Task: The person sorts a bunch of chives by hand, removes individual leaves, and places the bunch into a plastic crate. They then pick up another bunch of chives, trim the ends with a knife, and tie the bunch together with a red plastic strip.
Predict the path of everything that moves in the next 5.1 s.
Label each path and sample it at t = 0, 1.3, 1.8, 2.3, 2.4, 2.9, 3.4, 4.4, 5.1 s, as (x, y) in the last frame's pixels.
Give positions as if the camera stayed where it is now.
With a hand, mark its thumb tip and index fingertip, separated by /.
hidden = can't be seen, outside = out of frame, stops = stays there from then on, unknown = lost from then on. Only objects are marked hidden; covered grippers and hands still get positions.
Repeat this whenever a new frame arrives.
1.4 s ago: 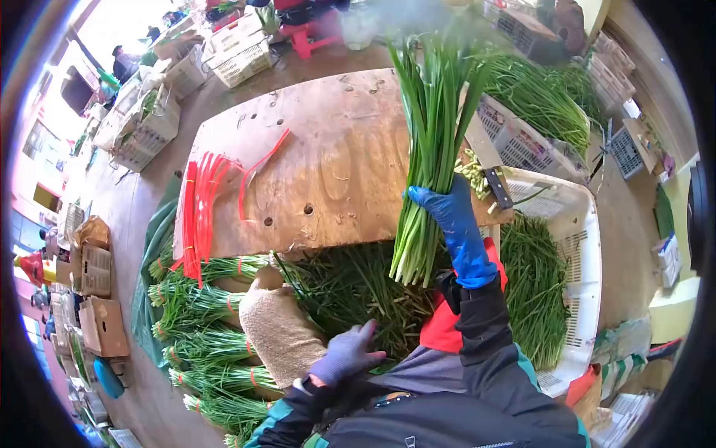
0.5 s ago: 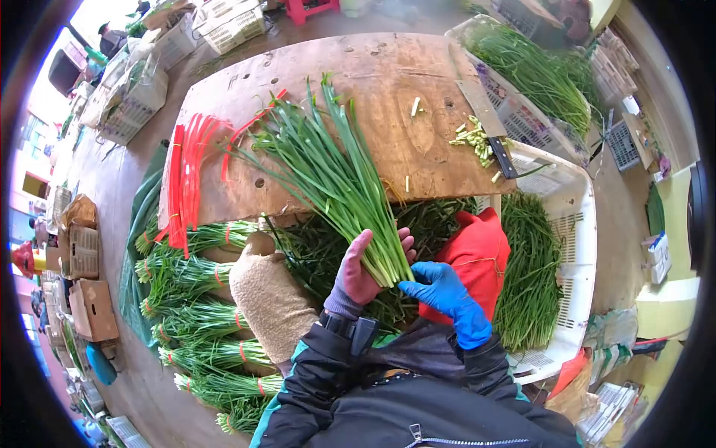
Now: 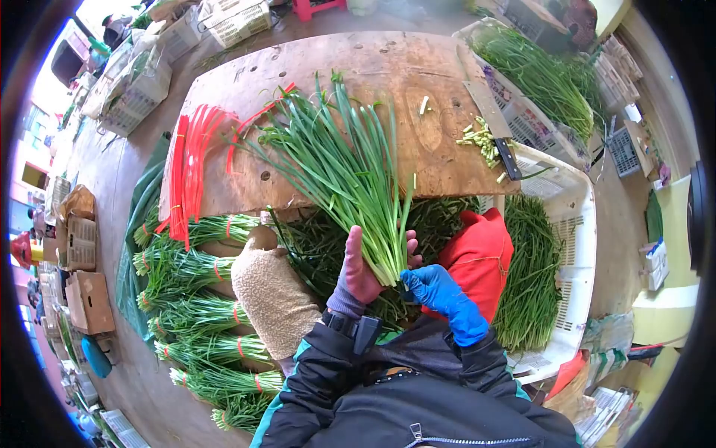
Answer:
small bunch of green chives: (350, 185) (341, 181) (344, 180) (349, 182) (351, 180) (347, 178) (341, 184) stops
left hand: (351, 227)/(399, 222) (374, 238)/(394, 233) (383, 238)/(396, 237) (381, 236)/(395, 236) (384, 237)/(400, 239) (391, 250)/(393, 238) (374, 242)/(385, 235) (377, 240)/(385, 226) (348, 232)/(386, 223)
right hand: (401, 280)/(406, 292) (395, 206)/(389, 200) (388, 285)/(403, 277) (409, 262)/(410, 262) (413, 228)/(413, 224) (374, 214)/(375, 216) (451, 211)/(454, 221) (447, 246)/(434, 251) (380, 300)/(381, 308)

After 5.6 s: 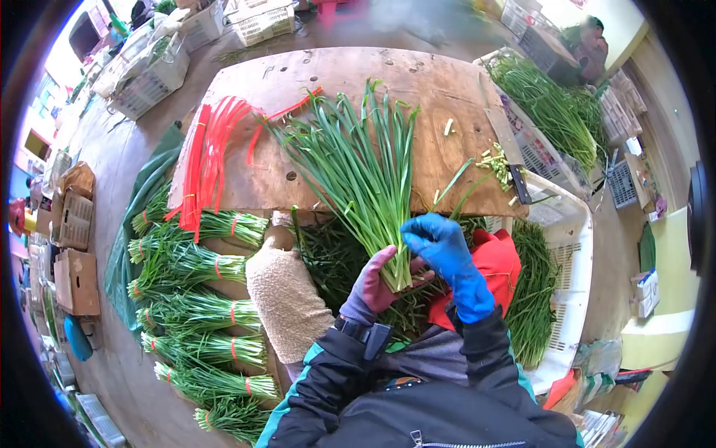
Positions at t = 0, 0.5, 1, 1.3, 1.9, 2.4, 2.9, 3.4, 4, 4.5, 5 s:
small bunch of green chives: (367, 185) (369, 187) (367, 187) (367, 187) (366, 188) (366, 186) (369, 183) (420, 191) (416, 193) (406, 184) (445, 146)
left hand: (387, 249)/(407, 245) (393, 252)/(415, 246) (391, 252)/(410, 247) (392, 253)/(415, 245) (364, 240)/(402, 238) (384, 249)/(400, 249) (396, 251)/(409, 247) (431, 287)/(416, 252) (432, 282)/(426, 270) (424, 270)/(418, 259) (401, 295)/(402, 231)
right hand: (408, 237)/(408, 229) (417, 200)/(418, 203) (410, 234)/(411, 236) (442, 239)/(446, 239) (393, 262)/(399, 256) (396, 257)/(402, 257) (440, 256)/(447, 260) (414, 256)/(413, 249) (420, 257)/(418, 252) (440, 244)/(430, 241) (270, 259)/(265, 249)

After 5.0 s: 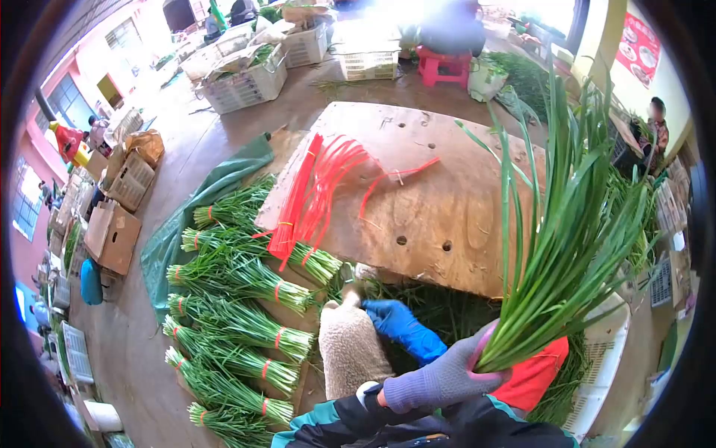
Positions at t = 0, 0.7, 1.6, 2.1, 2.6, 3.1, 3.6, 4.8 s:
small bunch of green chives: (554, 258) (456, 132) (433, 199) stops
red plastic strip: (390, 176) hidden (392, 170) (372, 185) (380, 185) (380, 172) stops
left hand: (507, 376)/(520, 327) (407, 182)/(412, 154) (357, 203)/(372, 172) (366, 199)/(354, 164) (332, 186)/(334, 181) (356, 215)/(348, 187) (327, 198)/(320, 182) (416, 211)/(406, 175)
right hand: (361, 312)/(357, 301) (373, 227)/(375, 213) (397, 248)/(398, 246) (394, 257)/(395, 235) (395, 264)/(401, 236) (404, 215)/(403, 186) (405, 220)/(403, 191) (539, 303)/(539, 295)

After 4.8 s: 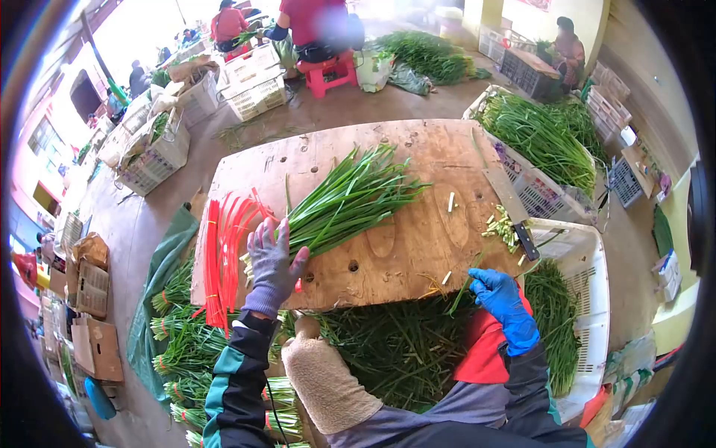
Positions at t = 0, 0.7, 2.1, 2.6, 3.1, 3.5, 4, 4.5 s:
left hand: (303, 250)/(280, 220) (357, 181)/(357, 173) (349, 154)/(351, 147) (349, 171)/(339, 153) (359, 179)/(352, 150) (333, 160)/(325, 137) (346, 196)/(336, 172) (345, 197)/(332, 170)
right hand: (473, 284)/(471, 275) (481, 273)/(474, 268) (424, 225)/(415, 216) (415, 183)/(410, 172) (367, 167)/(363, 158) (382, 158)/(383, 157) (370, 183)/(373, 178) (380, 150)/(378, 149)

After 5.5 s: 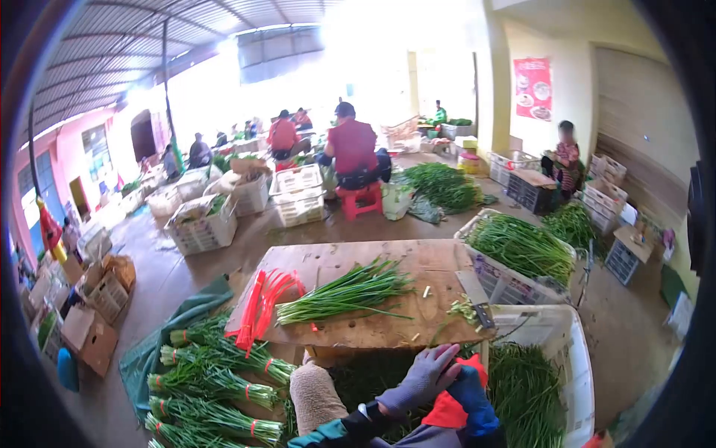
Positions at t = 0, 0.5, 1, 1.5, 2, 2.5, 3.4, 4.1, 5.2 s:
large bunch of untrimmed chives: hidden hidden (495, 417) (495, 417) (495, 417) (495, 417) (494, 411) (507, 417) (510, 420)
left hand: (459, 371)/(456, 345) (494, 396)/(498, 372) (508, 392)/(513, 374) (505, 384)/(506, 375) (508, 371)/(505, 363) (510, 373)/(510, 364) (512, 379)/(515, 366) (522, 383)/(512, 386) (513, 424)/(507, 433)
right hand: (442, 376)/(443, 372) (534, 403)/(533, 398) (533, 434)/(533, 436) (538, 441)/(542, 439) (512, 429)/(526, 420) (491, 431)/(513, 416) (483, 425)/(503, 419) (519, 414)/(527, 416) (532, 440)/outside

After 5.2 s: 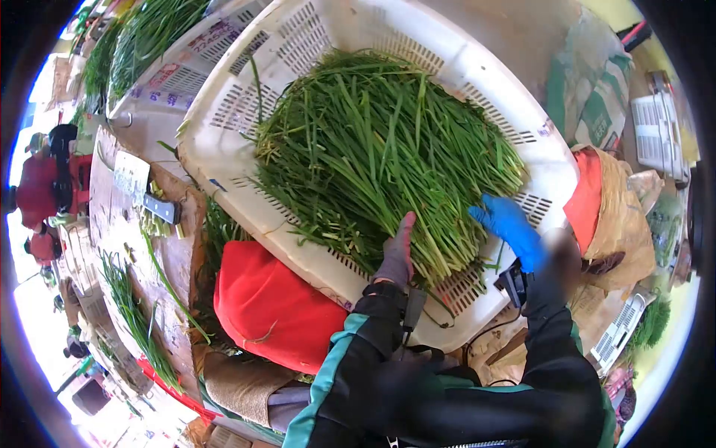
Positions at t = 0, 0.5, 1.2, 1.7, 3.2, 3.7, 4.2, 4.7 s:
large bunch of untrimmed chives: (403, 190) (405, 192) (400, 184) (398, 176) (161, 319) (157, 314) stops
left hand: (411, 214)/(419, 217) (406, 204)/(434, 208) (391, 209)/(433, 208) (414, 215)/(423, 210) (146, 345)/(147, 319) (148, 352)/(150, 323) (178, 343)/(124, 322) (168, 333)/(124, 314)
right hand: (469, 212)/(489, 211) (447, 232)/(453, 233) (438, 240)/(450, 219) (439, 247)/(446, 228) (143, 312)/(122, 281) (165, 327)/(172, 316) (148, 311)/(154, 302) (161, 221)/(156, 196)

